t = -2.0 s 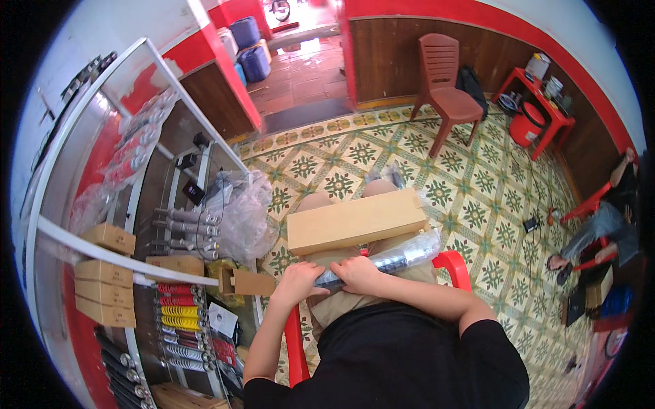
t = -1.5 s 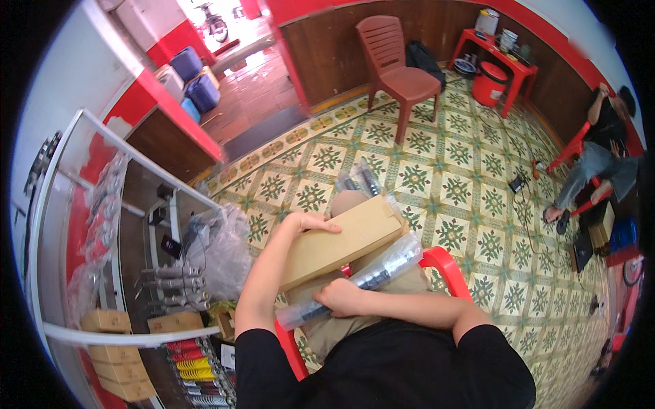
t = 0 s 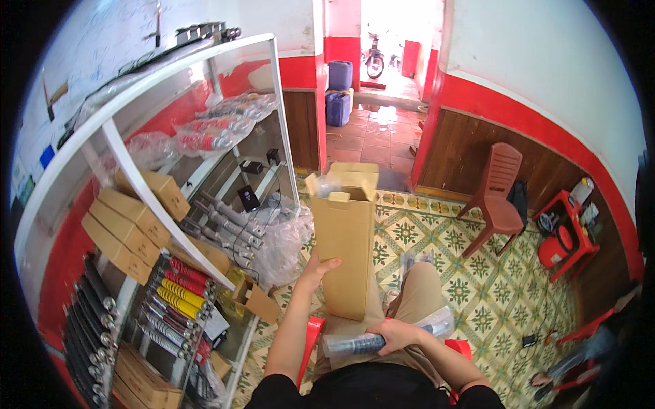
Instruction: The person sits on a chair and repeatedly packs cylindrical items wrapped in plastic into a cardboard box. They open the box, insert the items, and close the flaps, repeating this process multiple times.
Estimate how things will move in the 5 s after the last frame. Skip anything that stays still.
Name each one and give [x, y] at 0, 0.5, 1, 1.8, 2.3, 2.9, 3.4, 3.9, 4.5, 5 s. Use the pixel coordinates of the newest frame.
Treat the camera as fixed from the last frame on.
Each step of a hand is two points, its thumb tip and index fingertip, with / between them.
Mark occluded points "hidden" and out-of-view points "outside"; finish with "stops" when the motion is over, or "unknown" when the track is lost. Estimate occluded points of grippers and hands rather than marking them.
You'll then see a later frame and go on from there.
long cardboard box: [345, 245] [364, 255] [376, 262] [390, 271] [386, 273] [379, 273] [377, 274] [370, 274] [373, 281] [372, 285]
plastic-wrapped shock absorber: [389, 336] [467, 293] [464, 200] [513, 202] [524, 199] [491, 189] [457, 204] [427, 217] [405, 255] [388, 256]
left hand: [337, 259]/[334, 242] [356, 283]/[348, 255] [364, 292]/[356, 261] [369, 302]/[365, 263] [368, 301]/[363, 269] [365, 300]/[358, 272] [364, 300]/[358, 272] [360, 298]/[353, 268] [358, 300]/[352, 269] [334, 238]/[325, 213]
right hand: [379, 353]/[369, 339] [490, 284]/[468, 261] [537, 176]/[522, 167] [573, 157]/[562, 147] [570, 147]/[559, 139] [476, 181]/[478, 153] [424, 222]/[429, 206] [392, 252]/[401, 221] [387, 273]/[394, 234] [383, 265]/[385, 240]

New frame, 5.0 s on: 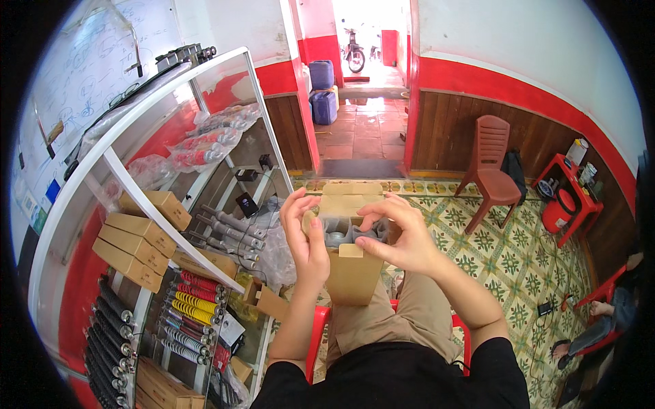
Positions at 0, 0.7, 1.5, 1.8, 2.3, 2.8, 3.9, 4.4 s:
long cardboard box: [353, 258] [350, 263] [353, 268] [351, 272] [346, 275] [337, 282] [350, 267] [348, 272]
left hand: [316, 221]/[306, 200] [309, 236]/[317, 234] [336, 254]/[335, 243] [331, 248]/[328, 240] [327, 248]/[327, 238] [317, 265]/[321, 259] [336, 261]/[302, 219] [341, 268]/[338, 240]
right hand: [365, 240]/[363, 217] [377, 240]/[364, 240] [377, 248]/[356, 244] [380, 251]/[351, 239] [377, 264]/[342, 251] [358, 296]/[332, 275] [364, 265]/[329, 251] [370, 269]/[355, 234]

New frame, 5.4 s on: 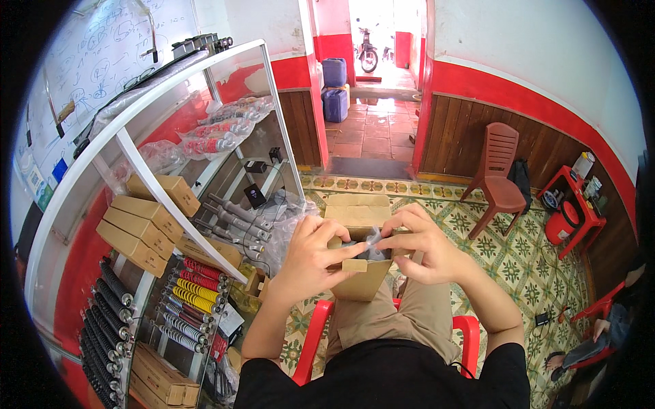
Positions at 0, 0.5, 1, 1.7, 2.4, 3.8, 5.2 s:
left hand: [352, 271]/[365, 246] [364, 270]/[368, 243] [362, 263]/[367, 242] [361, 271]/[369, 244] [369, 265]/[374, 238] [365, 263]/[365, 240] [350, 256]/[330, 240]
right hand: [398, 260]/[382, 248] [387, 247]/[376, 229] [384, 243]/[376, 205] [394, 258]/[391, 244] [392, 237]/[382, 222] [386, 227]/[407, 185] [367, 261]/[372, 244]

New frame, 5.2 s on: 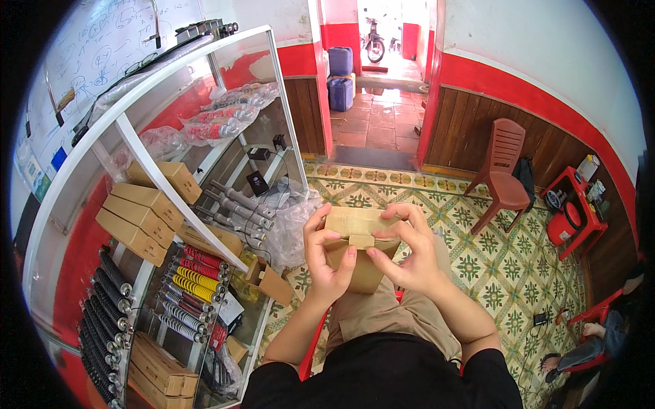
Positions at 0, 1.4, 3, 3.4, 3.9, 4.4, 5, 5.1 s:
long cardboard box: [361, 252] [367, 241] [362, 254] [354, 261] [325, 250] [263, 189] [250, 165] [252, 163]
left hand: [355, 248]/[336, 231] [365, 268]/[350, 228] [355, 287]/[351, 264] [352, 290]/[347, 267] [342, 287]/[337, 268] [295, 236]/[292, 222] [264, 194]/[269, 186] [266, 188]/[270, 182]
right hand: [374, 254]/[380, 236] [370, 276]/[382, 244] [360, 289]/[367, 264] [356, 296]/[361, 270] [346, 288]/[352, 266] [316, 238]/[318, 202] [332, 200]/[329, 173] [333, 194]/[337, 169]

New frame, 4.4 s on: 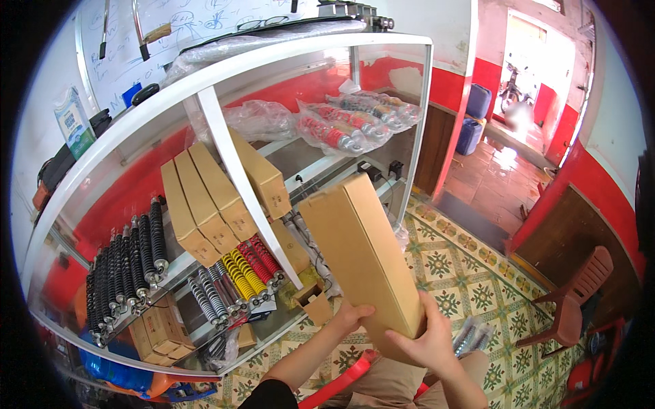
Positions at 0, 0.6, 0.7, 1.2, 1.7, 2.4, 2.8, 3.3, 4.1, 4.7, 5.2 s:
long cardboard box: [366, 262] [363, 223] [367, 220] [363, 213] [344, 200] [293, 169] [271, 153] [272, 158] [276, 167] stops
long cardboard box: [313, 304] [313, 304] [313, 304] [313, 304] [313, 304] [313, 304] [313, 304] [313, 304] [313, 304] [314, 308] [349, 307]
left hand: [370, 309]/[375, 287] [361, 249]/[370, 237] [367, 243]/[374, 233] [360, 218]/[357, 214] [316, 199]/[329, 194] [301, 206]/[318, 194] [291, 211]/[303, 194] [296, 221]/[306, 205] [329, 328]/[327, 330] [316, 313]/[307, 303] [340, 307]/[342, 305]
right hand: [391, 333]/[414, 296] [431, 306]/[443, 267] [435, 298]/[452, 263] [430, 254]/[450, 235] [388, 250]/[427, 209] [328, 211]/[350, 179] [291, 186]/[305, 157] [306, 209]/[311, 184] [393, 359]/[394, 347] [391, 355]/[391, 347] [387, 355]/[387, 347]

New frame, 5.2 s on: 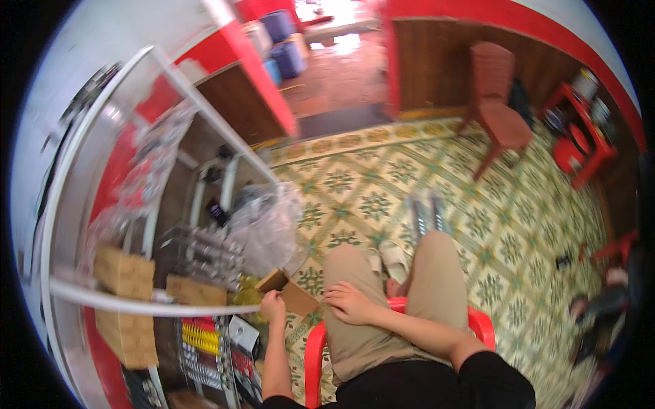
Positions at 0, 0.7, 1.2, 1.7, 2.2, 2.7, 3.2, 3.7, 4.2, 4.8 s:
long cardboard box: [283, 290] [459, 186] [412, 150] [376, 169] [369, 193] [387, 175] [370, 189] [389, 263] [383, 288] [399, 290]
plastic-wrapped shock absorber: [439, 214] [439, 214] [439, 214] [439, 214] [438, 213] [444, 210] [447, 223] [490, 223] [457, 269] [385, 339]
left hand: [278, 297]/[278, 294] [345, 227]/[351, 229] [383, 226]/[369, 207] [356, 217]/[337, 211] [353, 224]/[332, 216] [366, 216]/[348, 208] [353, 205]/[341, 202] [340, 269]/[351, 267] [367, 298]/[377, 302] [331, 320]/[345, 312]
right hand: [333, 309]/[327, 303] [382, 236]/[408, 208] [396, 221]/[398, 196] [452, 251]/[456, 254] [437, 258]/[446, 254] [435, 245]/[437, 249] [446, 267]/[448, 268] [482, 279]/[487, 271] [467, 338]/[468, 304] [440, 359]/[429, 346]

